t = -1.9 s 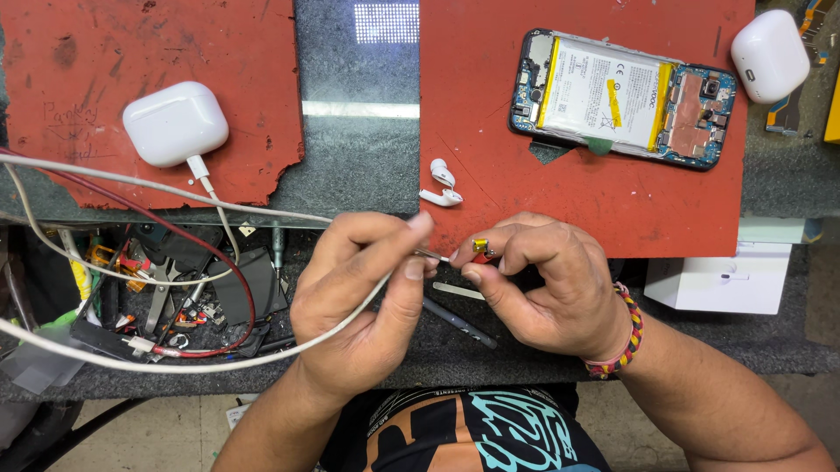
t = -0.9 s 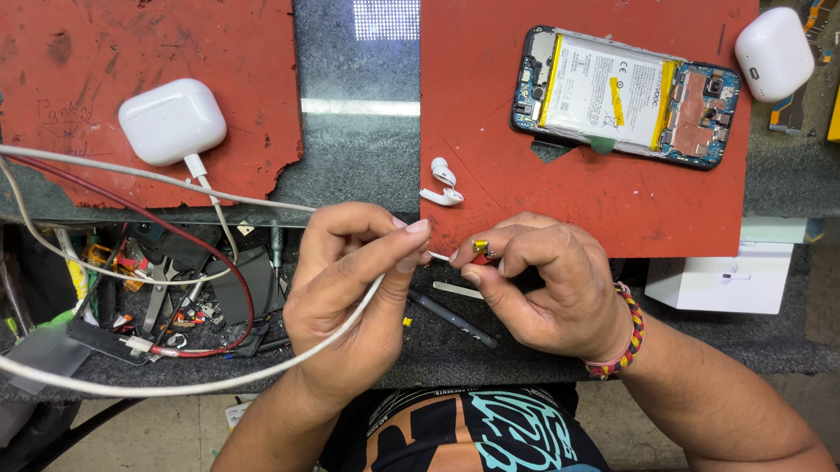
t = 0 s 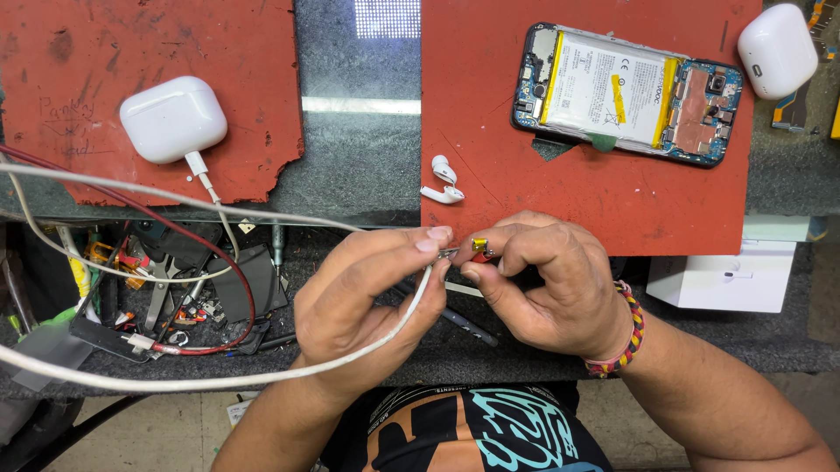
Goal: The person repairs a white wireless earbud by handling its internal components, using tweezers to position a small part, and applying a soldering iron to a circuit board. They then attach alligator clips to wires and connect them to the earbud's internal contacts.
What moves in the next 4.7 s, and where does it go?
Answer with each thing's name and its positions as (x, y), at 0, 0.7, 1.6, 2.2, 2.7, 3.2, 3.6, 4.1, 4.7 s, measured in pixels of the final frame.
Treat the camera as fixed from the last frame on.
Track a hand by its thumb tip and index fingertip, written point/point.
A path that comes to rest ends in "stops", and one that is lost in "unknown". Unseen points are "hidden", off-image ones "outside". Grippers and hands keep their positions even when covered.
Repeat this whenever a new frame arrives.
bare metal alligator clip on white wire: (445, 254) hidden (454, 260) (452, 250) (460, 251) stops
left hand: (448, 269)/(431, 242) (460, 279)/(460, 263) (449, 274)/(440, 248) (441, 262)/(434, 245) (446, 262)/(442, 244) (445, 261)/(445, 240) (447, 259)/(444, 239) (456, 264)/(447, 244) (458, 264)/(448, 236)

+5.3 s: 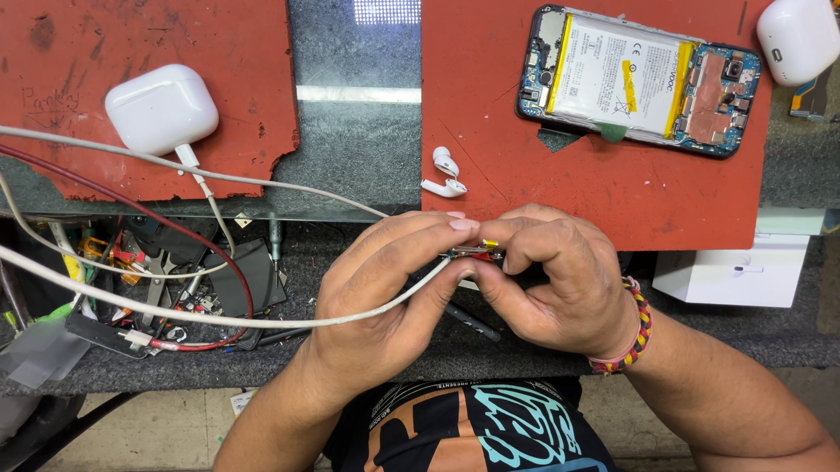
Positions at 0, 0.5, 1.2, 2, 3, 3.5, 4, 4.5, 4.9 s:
small yellow earbud battery: (491, 244) (487, 235) (422, 189) (346, 121) stops
bare metal alligator clip on white wire: (465, 252) (461, 241) (394, 201) (326, 125) stops
red alligator clip on white wire: (483, 257) (479, 247) (425, 203) (352, 148) stops
opened white wireless earbud: (446, 178) (446, 178) (446, 178) (446, 178) (446, 178) (446, 178) (450, 168) (451, 161) (452, 156)
left hand: (470, 267)/(462, 227) (466, 258)/(452, 211) (411, 227)/(364, 169) (316, 248)/(180, 209) (406, 285)/(406, 270) (445, 309)/(446, 290) (459, 222)/(450, 195) (472, 216)/(461, 190) (472, 205)/(460, 186)
right hand: (469, 268)/(514, 258) (468, 262)/(515, 237) (465, 260)/(494, 208) (460, 253)/(483, 202) (475, 190)/(474, 163) (509, 183)/(514, 150) (482, 206)/(488, 176) (488, 198)/(488, 179) (492, 197)/(487, 176)

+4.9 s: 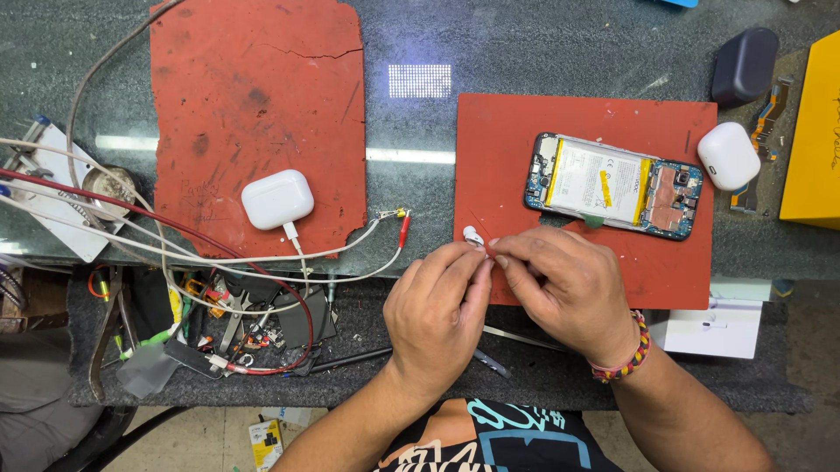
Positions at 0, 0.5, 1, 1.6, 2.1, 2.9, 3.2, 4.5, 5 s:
opened white wireless earbud: (475, 240) (478, 249) (478, 251) (480, 257) stops
right hand: (503, 260)/(499, 244) (496, 260)/(500, 251) (501, 265)/(496, 251) (499, 260)/(500, 250) (505, 255)/(506, 249) (496, 275)/(499, 267) (497, 273)/(504, 266) (610, 22)/(640, 8) unknown

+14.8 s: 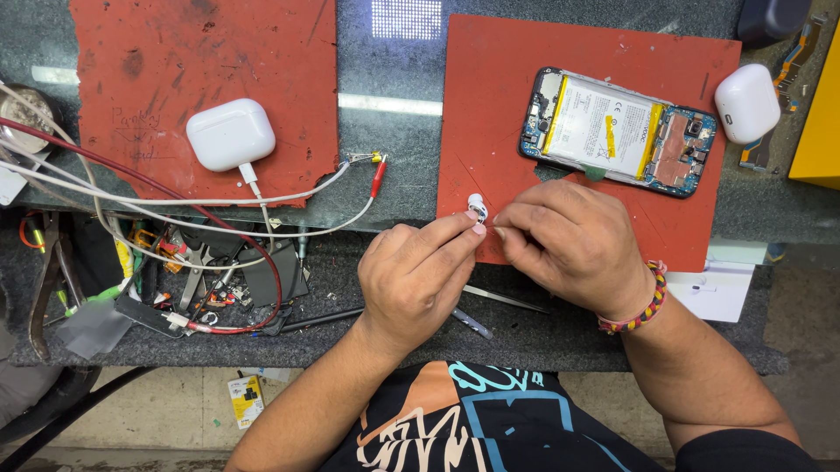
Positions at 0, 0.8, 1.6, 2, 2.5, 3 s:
left hand: (475, 243)/(479, 225) (472, 245)/(479, 228) (472, 242)/(476, 226) (471, 239)/(476, 223) (466, 241)/(473, 226) (456, 251)/(467, 238)

